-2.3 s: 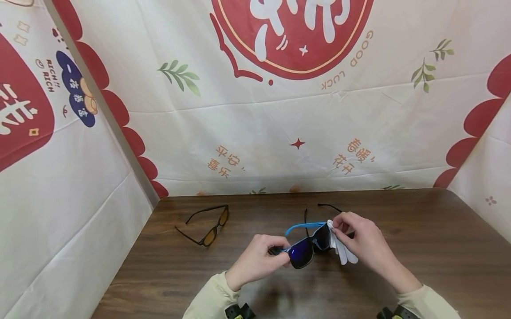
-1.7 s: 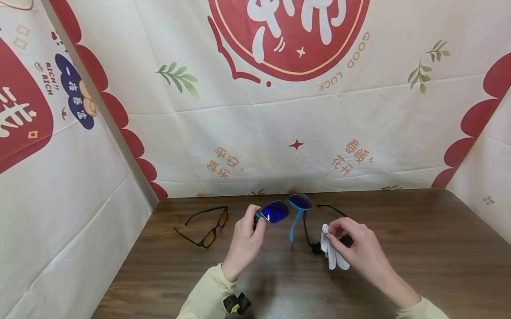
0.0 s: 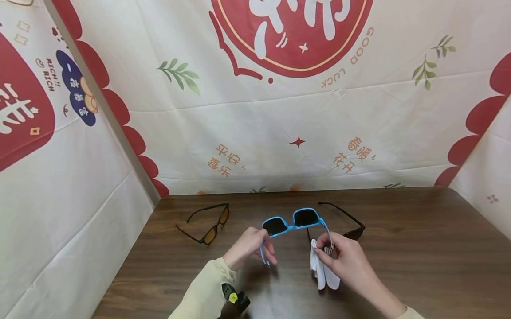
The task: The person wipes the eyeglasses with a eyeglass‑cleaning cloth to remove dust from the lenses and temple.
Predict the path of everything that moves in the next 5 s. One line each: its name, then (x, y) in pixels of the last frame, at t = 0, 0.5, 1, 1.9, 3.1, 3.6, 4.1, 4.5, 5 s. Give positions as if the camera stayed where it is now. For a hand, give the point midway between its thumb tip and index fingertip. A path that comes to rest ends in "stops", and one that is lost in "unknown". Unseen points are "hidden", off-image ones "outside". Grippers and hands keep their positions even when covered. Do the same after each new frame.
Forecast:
blue-framed sunglasses: (291, 227) (299, 238) (304, 244) (305, 233) (314, 227) (313, 220) (316, 219) (314, 221) (313, 223)
white cleaning cloth: (323, 267) (316, 259) (313, 254) (292, 236) (307, 243) (306, 252) (301, 242) (302, 233) (306, 253)
left hand: (278, 244) (290, 259) (297, 268) (298, 259) (299, 245) (300, 237) (302, 236) (299, 241) (300, 241)
right hand: (325, 250) (318, 241) (307, 236) (299, 234) (308, 224) (302, 229) (299, 224) (306, 223) (305, 231)

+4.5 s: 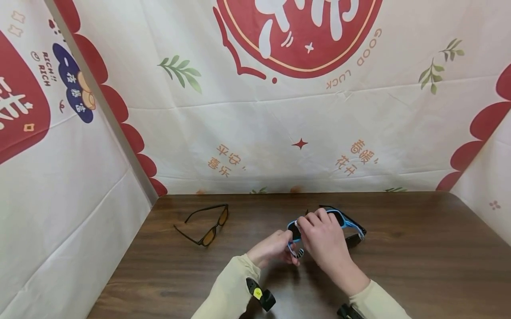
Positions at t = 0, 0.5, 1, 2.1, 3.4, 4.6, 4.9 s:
blue-framed sunglasses: (315, 225) (315, 227) (314, 226) (311, 232) stops
white cleaning cloth: (303, 237) (308, 257) (307, 258) (318, 227) (325, 245) (333, 243) (324, 243)
right hand: (307, 226) (306, 235) (302, 236) (325, 221) (325, 226) (339, 223) (326, 227)

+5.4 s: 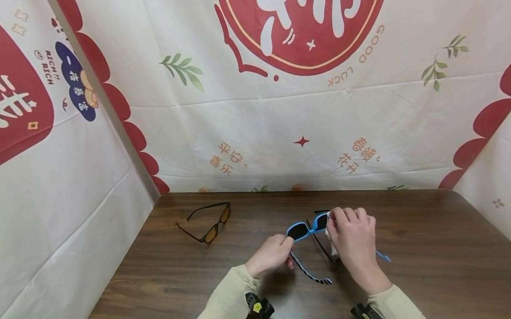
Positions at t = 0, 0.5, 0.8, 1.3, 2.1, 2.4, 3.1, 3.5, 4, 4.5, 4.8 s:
blue-framed sunglasses: (311, 231) (312, 231) (312, 232) (312, 232) (306, 222) (299, 218) (286, 213) (286, 211) (292, 215) (303, 220) (307, 223)
white cleaning cloth: (331, 239) (331, 240) (330, 236) (333, 241) (325, 241) (340, 232) (372, 229) (355, 247) (352, 245) (350, 235) (346, 228)
left hand: (301, 249) (300, 248) (300, 250) (300, 250) (299, 244) (293, 240) (281, 237) (281, 235) (286, 239) (293, 243) (296, 246)
right hand: (339, 218) (338, 222) (338, 218) (341, 221) (334, 222) (352, 213) (385, 211) (364, 226) (355, 226) (352, 218) (349, 211)

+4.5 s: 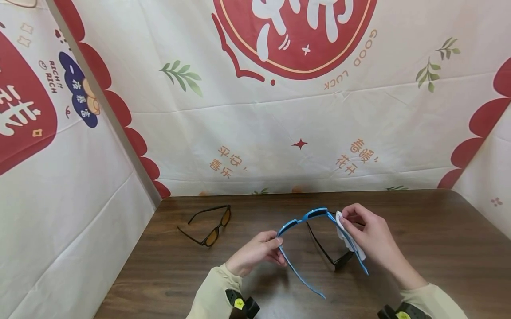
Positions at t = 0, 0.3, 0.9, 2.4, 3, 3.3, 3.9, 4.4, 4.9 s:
blue-framed sunglasses: (302, 221) (306, 224) (303, 220) (282, 206) (294, 216) (299, 220) (294, 213) (276, 204) (281, 202)
white cleaning cloth: (348, 236) (344, 228) (349, 235) (340, 243) (337, 241) (331, 234) (337, 242) (341, 245) (323, 257)
left hand: (292, 244) (295, 247) (293, 242) (279, 230) (285, 239) (288, 242) (284, 237) (273, 228) (279, 230)
right hand: (350, 219) (347, 211) (350, 217) (348, 229) (345, 224) (342, 218) (343, 225) (348, 232) (330, 241)

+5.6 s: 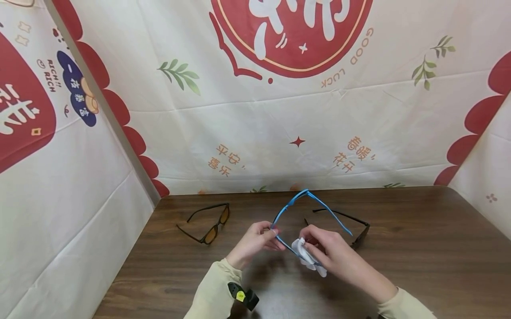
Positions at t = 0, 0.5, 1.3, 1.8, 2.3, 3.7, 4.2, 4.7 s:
blue-framed sunglasses: (292, 204) (301, 206) (305, 209) (294, 205) (280, 204) (293, 215) (293, 211) (282, 204)
white cleaning cloth: (307, 255) (298, 250) (295, 243) (306, 256) (323, 264) (295, 266) (289, 264) (300, 266)
left hand: (288, 232) (295, 237) (301, 237) (290, 232) (278, 228) (288, 242) (287, 240) (278, 233)
right hand: (310, 243) (302, 238) (301, 234) (308, 246) (325, 250) (290, 249) (286, 250) (303, 253)

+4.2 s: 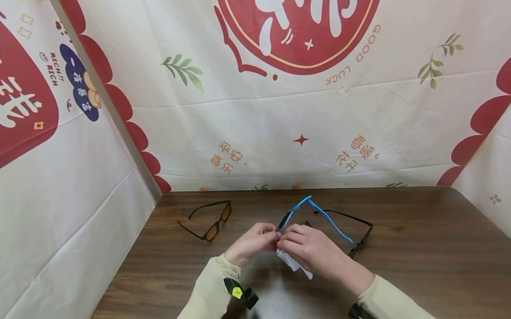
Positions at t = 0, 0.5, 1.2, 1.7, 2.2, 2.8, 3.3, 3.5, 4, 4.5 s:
blue-framed sunglasses: (296, 209) (286, 202) (261, 192) (274, 210) (270, 218) stops
white cleaning cloth: (292, 262) (303, 265) (329, 257) (337, 260) (342, 258) (359, 236) (362, 232) (365, 234) (368, 236) (370, 240)
left hand: (290, 238) (280, 231) (253, 212) (258, 220) (256, 222) (265, 224) (337, 258) (353, 269) (351, 268) (339, 261)
right hand: (289, 248) (306, 252) (335, 250) (345, 253) (352, 251) (377, 227) (381, 224) (385, 226) (388, 229) (388, 231)

